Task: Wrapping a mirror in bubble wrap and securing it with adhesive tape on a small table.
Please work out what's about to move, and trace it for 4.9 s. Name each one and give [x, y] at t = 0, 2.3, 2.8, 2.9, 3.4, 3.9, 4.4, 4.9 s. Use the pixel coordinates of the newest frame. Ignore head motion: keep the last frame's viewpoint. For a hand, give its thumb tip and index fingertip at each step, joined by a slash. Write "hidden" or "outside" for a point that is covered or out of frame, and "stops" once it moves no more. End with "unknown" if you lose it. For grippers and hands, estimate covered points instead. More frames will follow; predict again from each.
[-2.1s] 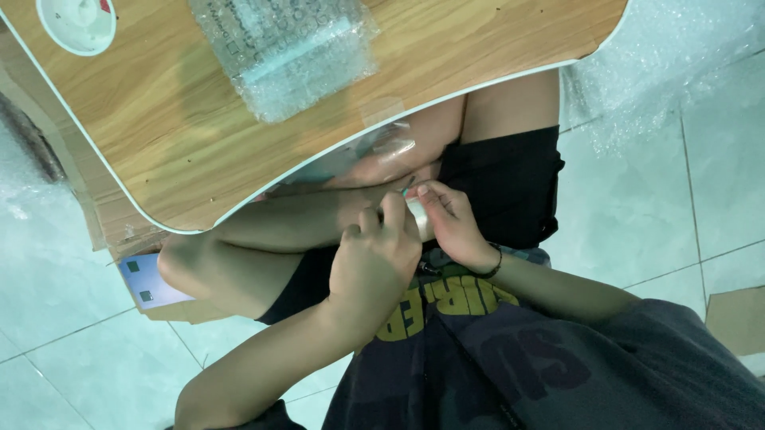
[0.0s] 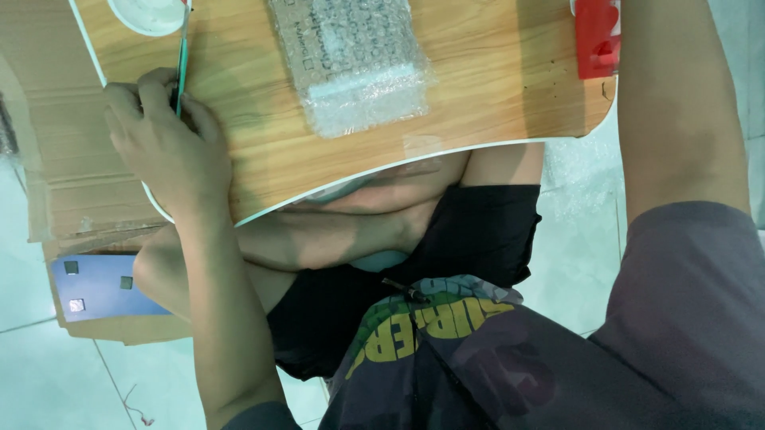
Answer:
teal utility knife: [183, 66] [156, 87] [156, 90] [157, 93] [132, 121] [140, 144] stops
strip of clear tape: [422, 155] [422, 155] [422, 155] [422, 155] [422, 155] [422, 155] [417, 204] [433, 206]
left hand: [186, 106]/[179, 82] [161, 121]/[145, 95] [165, 118]/[151, 103] [164, 122]/[151, 107] [150, 128]/[116, 112] [394, 277]/[393, 266] [395, 215]/[421, 220] [406, 175]/[431, 166]
right hand: [597, 2]/outside [617, 14]/[635, 3] unknown

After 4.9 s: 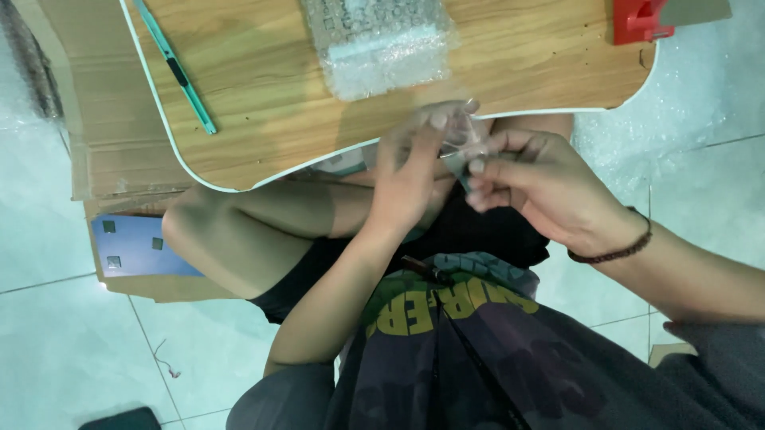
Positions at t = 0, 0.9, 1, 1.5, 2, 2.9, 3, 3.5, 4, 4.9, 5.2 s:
strip of clear tape: [464, 146] [413, 197] [419, 205] [397, 222] [395, 223] [398, 198] [408, 188] [400, 123] stops
left hand: [437, 112]/[463, 107] [386, 220]/[385, 215] [376, 238]/[373, 234] [349, 238]/[344, 239] [348, 232]/[344, 237] [350, 207]/[348, 208] [354, 192]/[360, 190] [349, 130]/[356, 118] [348, 130]/[338, 122] [355, 146]/[339, 127] [341, 134]/[347, 139]
right hand: [472, 166]/[471, 161] [440, 169]/[436, 155] [455, 115]/[446, 112] [447, 39]/[445, 30] [440, 33]/[446, 47] [486, 79]/[459, 74] [462, 173]/[435, 128] [437, 114]/[435, 110] [443, 117]/[449, 98] [451, 111]/[451, 108] [440, 114]/[441, 106]

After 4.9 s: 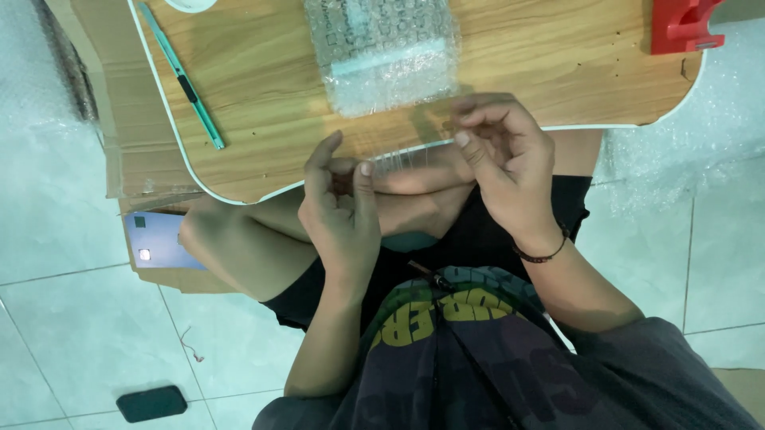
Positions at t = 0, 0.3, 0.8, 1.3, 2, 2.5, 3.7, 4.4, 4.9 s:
strip of clear tape: [410, 146] [406, 144] [415, 124] [412, 138] [398, 123] [394, 120] [404, 117] [399, 120] [393, 122]
left hand: [360, 162]/[344, 143] [345, 153]/[352, 157] [359, 113]/[363, 116] [358, 146]/[359, 151] [348, 133]/[327, 121] [349, 122]/[325, 114] [349, 108]/[335, 122] [340, 125]/[323, 117] [349, 116]/[330, 111]
right hand: [460, 125]/[461, 122] [449, 126]/[450, 118] [462, 117]/[461, 111] [461, 116]/[461, 109] [448, 95]/[478, 72] [434, 92]/[465, 64] [456, 53]/[457, 89] [450, 105]/[474, 62] [426, 95]/[421, 70]

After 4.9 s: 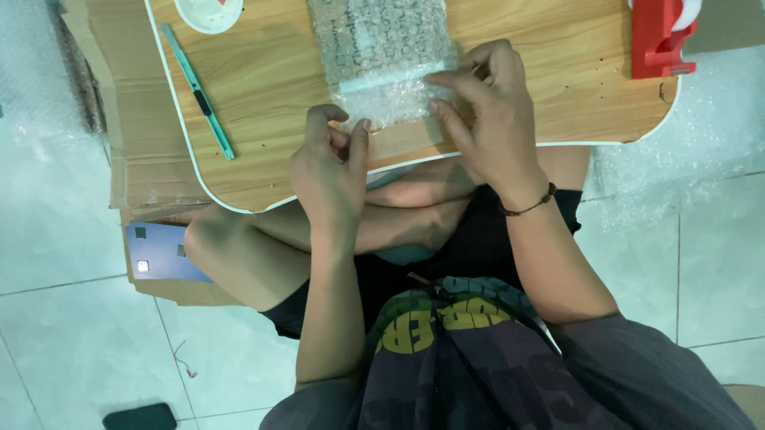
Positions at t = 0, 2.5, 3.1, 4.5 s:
bubble-wrapped mirror: [385, 59] [444, 17] [432, 71] [437, 69]
strip of clear tape: [404, 131] hidden [432, 185] hidden
left hand: [362, 124]/[345, 119] [308, 131]/[226, 80] [376, 158]/[384, 138] [389, 124]/[397, 119]
right hand: [435, 107]/[432, 84] outside/[491, 11] [482, 90]/[485, 102] [484, 141]/[497, 126]

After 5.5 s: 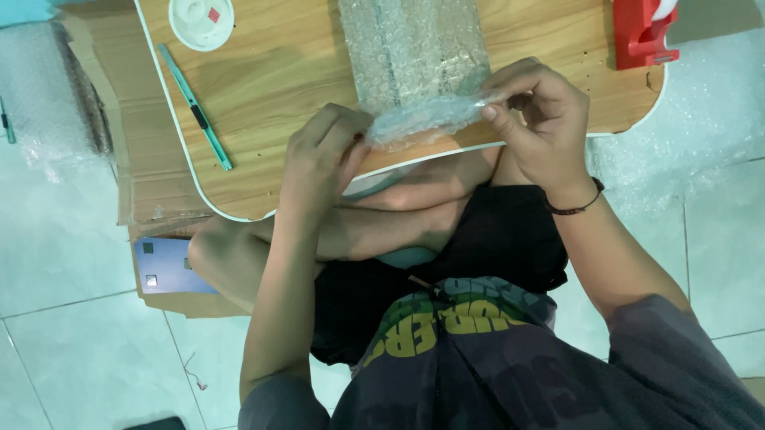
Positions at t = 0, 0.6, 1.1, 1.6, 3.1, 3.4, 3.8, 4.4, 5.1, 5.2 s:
bubble-wrapped mirror: [416, 66] [422, 57] [415, 51] [355, 70] [394, 83] stops
strip of clear tape: hidden hidden hidden hidden [388, 176] [399, 177] [406, 180] [423, 178] [427, 172] [428, 171]
left hand: [366, 137]/[367, 119] [381, 110]/[365, 122] [369, 110]/[358, 120] [392, 134]/[342, 86] [417, 199]/[408, 163] [428, 206]/[415, 172] [434, 227]/[418, 188] [462, 176]/[457, 176] [448, 163]/[445, 177] [440, 160]/[441, 173]
right hand: [481, 110]/[497, 102] [507, 88]/[520, 80] [467, 119]/[498, 81] [379, 47]/[357, 22] [477, 154]/[462, 172] [451, 161]/[438, 182] [450, 174]/[450, 180] [458, 182]/[471, 183] [456, 156]/[457, 158] [458, 158]/[457, 163]

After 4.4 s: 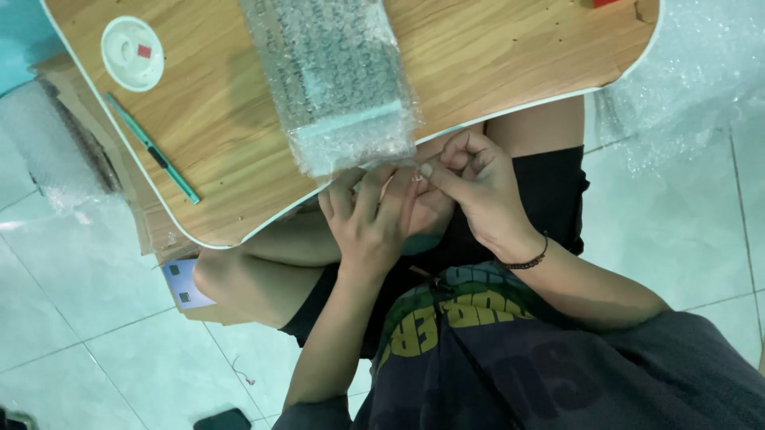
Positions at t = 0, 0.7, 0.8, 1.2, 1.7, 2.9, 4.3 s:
strip of clear tape: [380, 174] [379, 170] [378, 170] [378, 167] [349, 173] [271, 229] [302, 211]
left hand: [416, 168]/[411, 167] [390, 161]/[392, 176] [382, 159]/[386, 173] [354, 166]/[359, 173] [260, 195]/[274, 194] [238, 250]/[239, 239] [327, 246]/[288, 218]
right hand: [424, 168]/[439, 166] [409, 144]/[409, 147] [412, 146]/[410, 153] [409, 143]/[412, 156] [409, 140]/[410, 153] [407, 107]/[408, 94] [372, 90]/[395, 153]

